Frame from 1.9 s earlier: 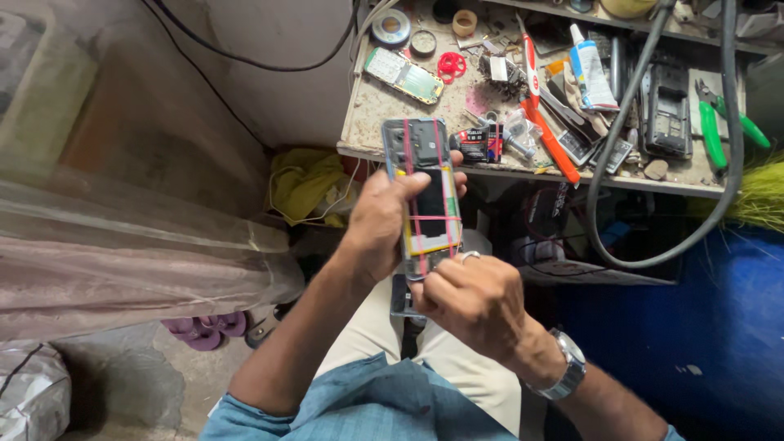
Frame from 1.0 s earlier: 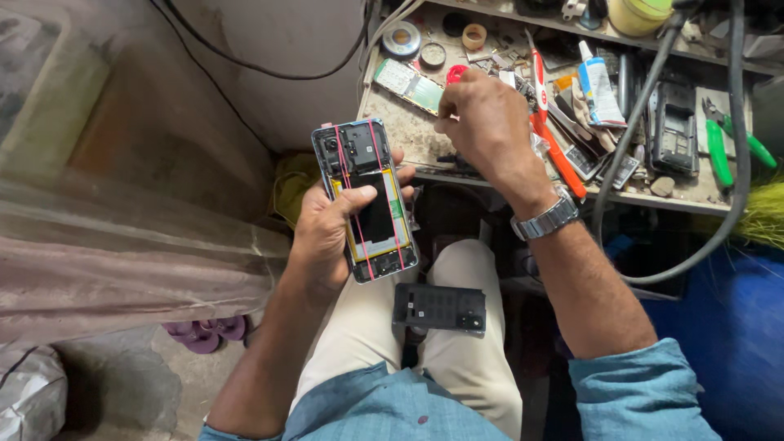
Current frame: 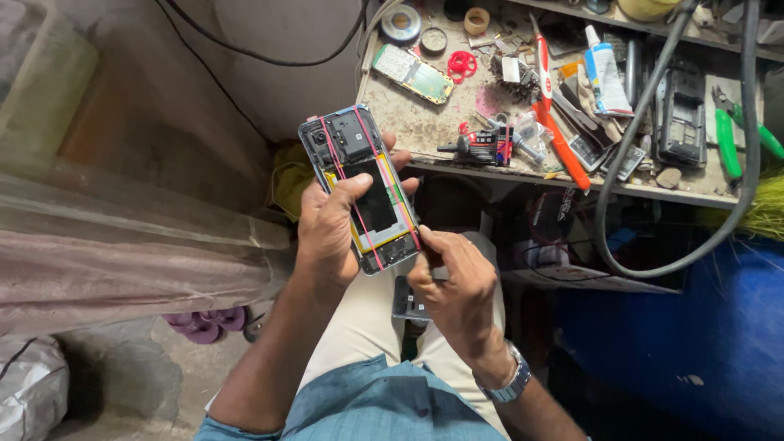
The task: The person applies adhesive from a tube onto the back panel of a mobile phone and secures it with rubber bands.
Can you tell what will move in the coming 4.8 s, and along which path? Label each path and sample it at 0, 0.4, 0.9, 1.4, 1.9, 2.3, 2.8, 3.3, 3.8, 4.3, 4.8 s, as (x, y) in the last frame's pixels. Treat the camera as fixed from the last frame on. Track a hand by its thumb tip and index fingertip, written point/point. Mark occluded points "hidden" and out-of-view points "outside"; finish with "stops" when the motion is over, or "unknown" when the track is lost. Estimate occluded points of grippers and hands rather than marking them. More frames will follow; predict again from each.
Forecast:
smartphone body: (361, 190) (389, 213) (394, 211) (385, 203) (390, 195) (397, 176) (387, 197) (380, 218) (372, 239) (381, 249) (390, 250)
red rubber band: (391, 181) (415, 173) (430, 144) (422, 134) stops
red rubber band: (352, 196) (377, 217) (380, 200) (374, 201) (391, 195) (400, 176) (386, 199) (375, 214) (377, 192) (389, 231) (398, 243)
left hand: (366, 180)/(377, 140) (395, 207)/(410, 163) (401, 207)/(418, 180) (389, 200)/(406, 159) (390, 215)/(389, 151) (399, 215)/(404, 154) (367, 182)/(393, 130) (354, 192)/(380, 181) (360, 217)/(386, 206) (373, 231)/(402, 220) (386, 231)/(409, 219)
right hand: (423, 254)/(425, 229) (422, 230)/(416, 215) (435, 141)/(425, 152) (445, 116)/(450, 119) (397, 169)/(399, 162) (405, 164)/(410, 172) (423, 215)/(406, 201) (423, 223)/(413, 214) (395, 210)/(385, 203) (408, 219)/(409, 225) (435, 220)/(445, 216)

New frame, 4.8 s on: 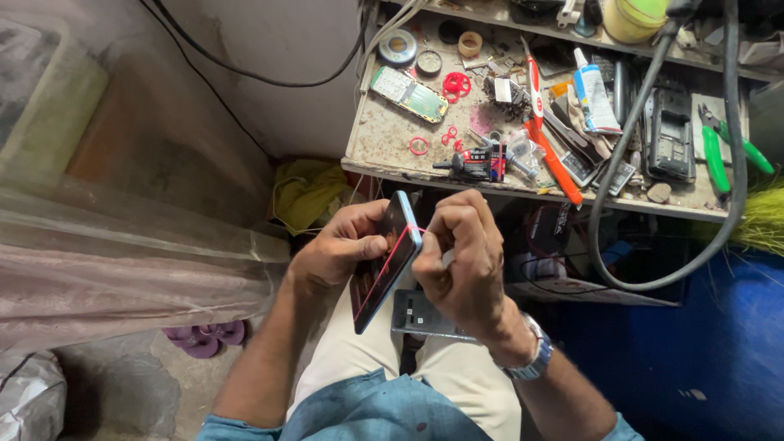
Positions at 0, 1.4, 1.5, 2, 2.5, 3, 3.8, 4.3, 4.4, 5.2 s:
smartphone body: (386, 261) (338, 208) (342, 223) (321, 253) (315, 304) (364, 325) (371, 308) (368, 296) stops
blue phone back panel: (428, 316) (428, 316) (428, 316) (428, 316) (420, 310) (403, 309) (417, 286) (423, 305) (397, 312) (353, 302)
red rubber band: (392, 255) (468, 168) (481, 113) (461, 110) stops
left hand: (381, 243)/(404, 231) (310, 175)/(333, 159) (308, 183)/(343, 162) (276, 213)/(351, 194) (298, 286)/(333, 245) (365, 319)/(383, 255) (356, 285)/(374, 228) (307, 257)/(379, 229) (310, 257)/(381, 230) (309, 272)/(385, 231)
right hand: (429, 232)/(439, 228) (475, 172)/(483, 176) (485, 120)/(493, 125) (439, 269)/(442, 232) (437, 341)/(438, 280) (406, 357)/(445, 273) (424, 329)/(454, 252) (423, 313)/(456, 260) (392, 320)/(426, 268) (351, 321)/(388, 265)

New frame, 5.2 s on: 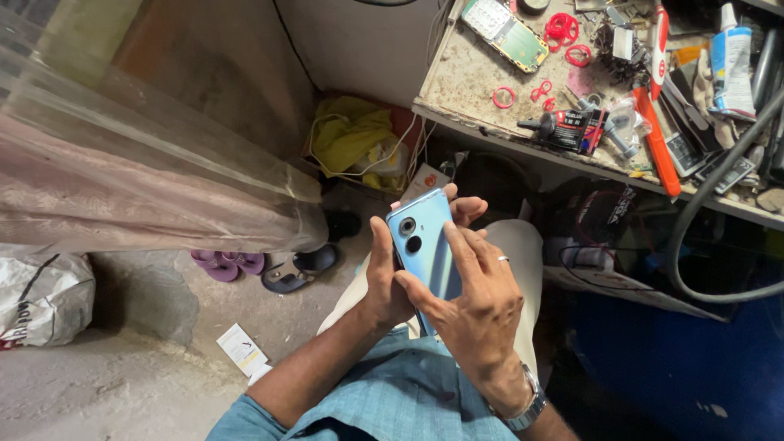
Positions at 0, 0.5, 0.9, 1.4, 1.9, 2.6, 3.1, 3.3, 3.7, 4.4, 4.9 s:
smartphone body: (426, 257) (427, 259) (426, 262) (423, 265) (418, 258) (420, 234) (439, 237) (443, 236) (450, 253) (455, 296) (446, 297)
blue phone back panel: (430, 257) (430, 259) (430, 262) (425, 266) (422, 260) (425, 236) (442, 241) (446, 240) (453, 255) (462, 300) (451, 299)
left hand: (368, 218)/(454, 188) (368, 224)/(455, 190) (367, 230)/(458, 193) (404, 255)/(458, 193) (394, 241)/(455, 180) (416, 231)/(427, 223) (434, 226)/(446, 227) (438, 225)/(450, 225) (449, 242)/(457, 243) (456, 280)/(442, 278) (447, 272)/(449, 267)
right hand: (400, 278)/(453, 226) (398, 283)/(453, 228) (394, 289)/(452, 229) (432, 273)/(457, 233) (464, 291)/(443, 282) (461, 296)/(450, 267) (475, 294)/(455, 279) (476, 293)/(459, 279) (470, 293)/(452, 282) (455, 250)/(468, 210) (543, 206)/(525, 215)

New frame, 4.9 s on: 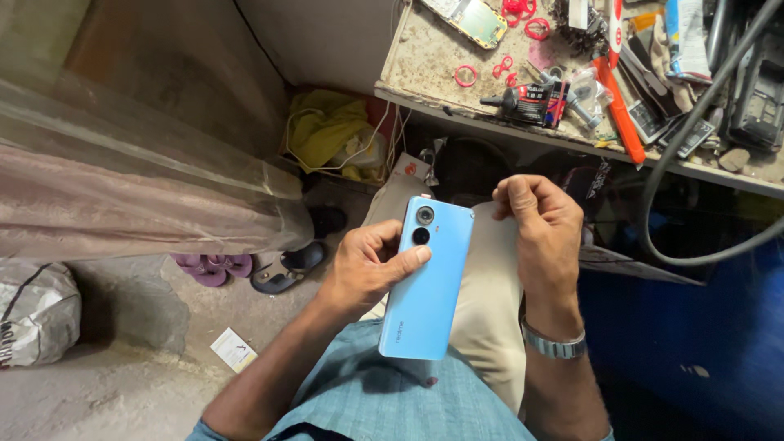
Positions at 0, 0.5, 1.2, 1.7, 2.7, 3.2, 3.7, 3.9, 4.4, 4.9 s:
smartphone body: (426, 278) (424, 277) (417, 287) (418, 290) (424, 282) (427, 287) (425, 281) (431, 276) (444, 254) (441, 231)
blue phone back panel: (426, 278) (424, 277) (417, 287) (418, 290) (424, 282) (427, 287) (425, 281) (431, 276) (444, 254) (441, 231)
left hand: (424, 254)/(428, 249) (426, 255)/(426, 253) (421, 258)/(425, 255) (418, 256)/(427, 254) (420, 268)/(424, 264) (429, 248)/(424, 256) (423, 214)/(430, 217) (420, 218)/(431, 218) (416, 284)/(428, 259) (416, 277)/(427, 249)
right hand: (512, 180)/(497, 191) (482, 212)/(486, 200) (471, 210)/(456, 195) (488, 207)/(479, 196) (460, 245)/(449, 236) (467, 242)/(453, 236) (461, 238)/(453, 232) (464, 233)/(457, 225) (472, 211)/(462, 201) (468, 182)/(459, 177)

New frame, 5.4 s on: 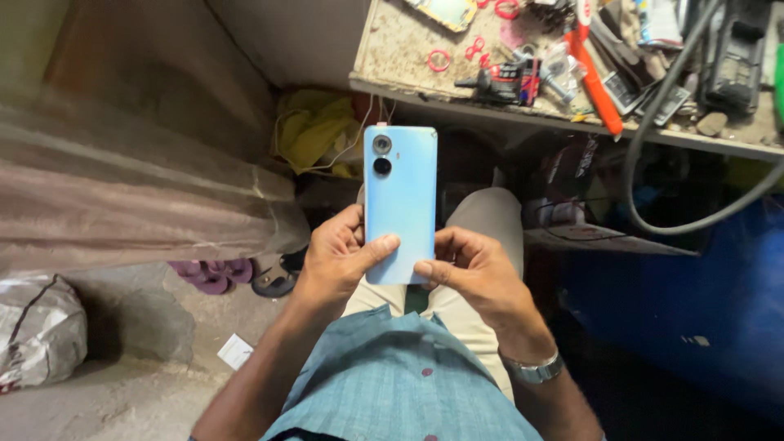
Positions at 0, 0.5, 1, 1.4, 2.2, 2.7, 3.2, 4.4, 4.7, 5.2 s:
smartphone body: (401, 205) (394, 245) (414, 265) (414, 273) (397, 275) (395, 283) (387, 278) (365, 256) (367, 252) (363, 244)
blue phone back panel: (401, 205) (394, 245) (414, 265) (414, 273) (397, 275) (395, 283) (387, 278) (365, 256) (367, 252) (363, 244)
red rubber band: (439, 60) (439, 60) (439, 60) (439, 60) (439, 60) (439, 60) (439, 60) (444, 67) (439, 67) (432, 77)
red rubber band: (474, 48) (474, 48) (474, 48) (474, 48) (474, 48) (474, 48) (474, 48) hidden hidden (435, 69)
left hand: (392, 239)/(396, 218) (394, 224)/(399, 202) (414, 251)/(417, 236) (419, 250)/(420, 239) (404, 249)/(409, 241) (407, 262)/(407, 254) (389, 251)/(396, 231) (363, 234)/(341, 181) (365, 235)/(374, 221) (363, 223)/(372, 211)
right hand: (423, 266)/(417, 251) (422, 283)/(415, 273) (456, 225)/(443, 224) (452, 215)/(445, 218) (482, 172)/(470, 183) (410, 213)/(405, 216) (539, 163)/(537, 173) (453, 63)/(454, 59) (449, 63)/(451, 62) (445, 80)/(451, 80)

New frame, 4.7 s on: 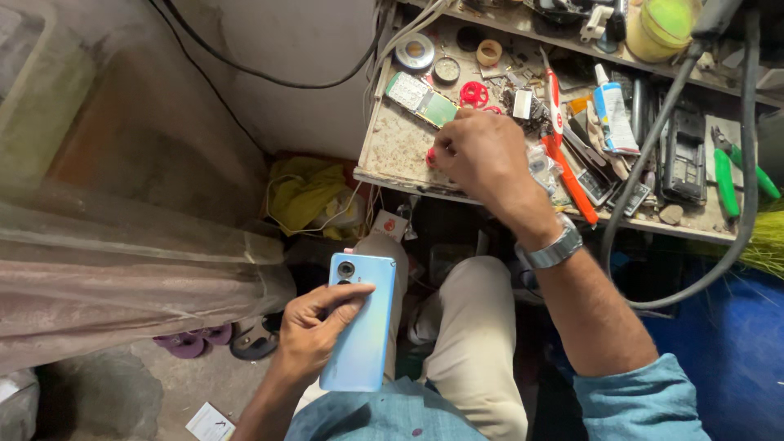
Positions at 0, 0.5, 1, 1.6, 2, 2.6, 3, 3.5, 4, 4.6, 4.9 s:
smartphone body: (359, 322) (356, 314) (362, 311) (362, 318) (362, 321) (356, 331) (351, 314) (374, 297) (374, 308) (386, 323) (382, 321)
blue phone back panel: (359, 322) (356, 314) (362, 311) (362, 318) (362, 321) (356, 331) (351, 314) (374, 297) (374, 308) (386, 323) (382, 321)
red rubber band: (470, 161) (470, 161) (470, 161) (470, 161) (470, 161) (470, 161) (463, 148) (402, 262) (412, 288) (412, 288) (401, 307)
red rubber band: (432, 157) (426, 165) (382, 278) (375, 295) (377, 317) (383, 300) (387, 288) (392, 272) (410, 294) (412, 293) (401, 310)
red rubber band: hidden (429, 156) (383, 278) (376, 294) (378, 316) (385, 297) (390, 284) (397, 268) (411, 292) (412, 291) (401, 309)
left hand: (358, 305)/(367, 290) (356, 294)/(365, 280) (369, 296)/(372, 272) (376, 300)/(377, 293) (373, 303)/(370, 295) (366, 313)/(369, 296) (362, 295)/(362, 278) (381, 276)/(384, 264) (381, 288)/(387, 278) (394, 318)/(352, 238) (384, 314)/(323, 236)
right hand: (440, 146)/(442, 144) (436, 161)/(441, 161) (391, 278)/(397, 266) (387, 297)/(391, 287) (398, 328)/(395, 339) (473, 155)/(472, 147) (463, 155)/(469, 151) (406, 272)/(410, 267) (429, 291)/(402, 282) (404, 304)/(411, 275) (386, 350)/(380, 323)

